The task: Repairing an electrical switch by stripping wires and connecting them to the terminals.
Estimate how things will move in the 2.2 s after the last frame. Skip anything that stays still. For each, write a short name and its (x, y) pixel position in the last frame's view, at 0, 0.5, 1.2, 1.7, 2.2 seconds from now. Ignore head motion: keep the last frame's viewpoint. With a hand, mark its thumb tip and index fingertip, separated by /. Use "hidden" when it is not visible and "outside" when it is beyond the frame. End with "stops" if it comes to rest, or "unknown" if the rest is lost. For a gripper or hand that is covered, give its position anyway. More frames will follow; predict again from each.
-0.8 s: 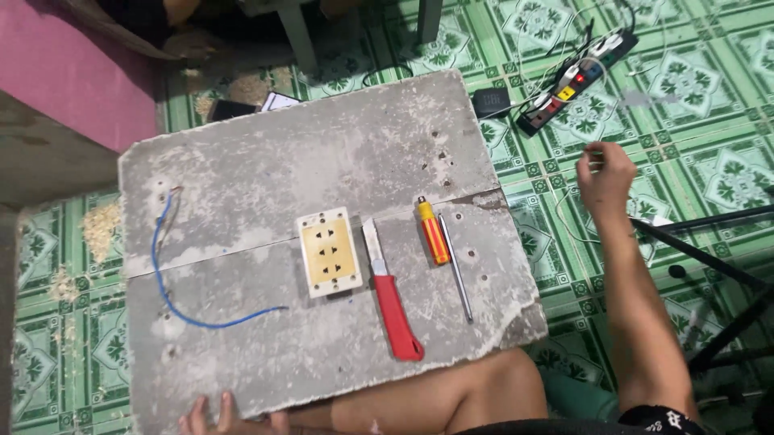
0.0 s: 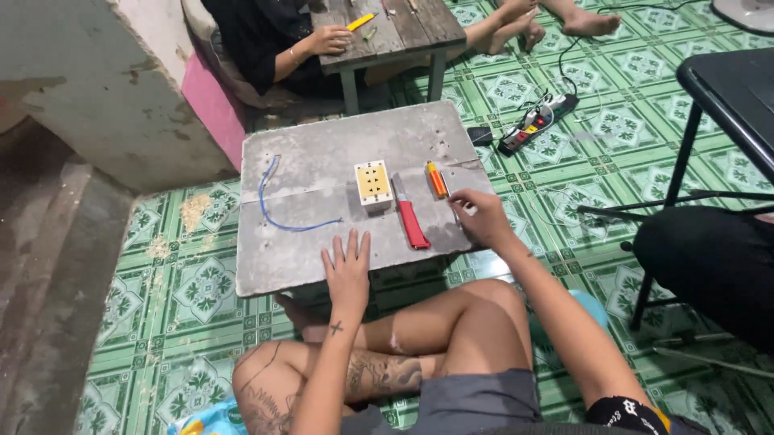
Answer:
white and yellow electrical socket box: (374, 184) (374, 184) (374, 184) (374, 184) (380, 209)
left hand: (356, 262)/(367, 232) (315, 235)/(323, 201) (324, 256)/(334, 221) (351, 300)/(365, 257) (375, 252)/(367, 209)
right hand: (452, 207)/(449, 199) (519, 201)/(519, 198) (530, 218)/(529, 213) (468, 216)/(467, 206) (380, 195)/(376, 189)

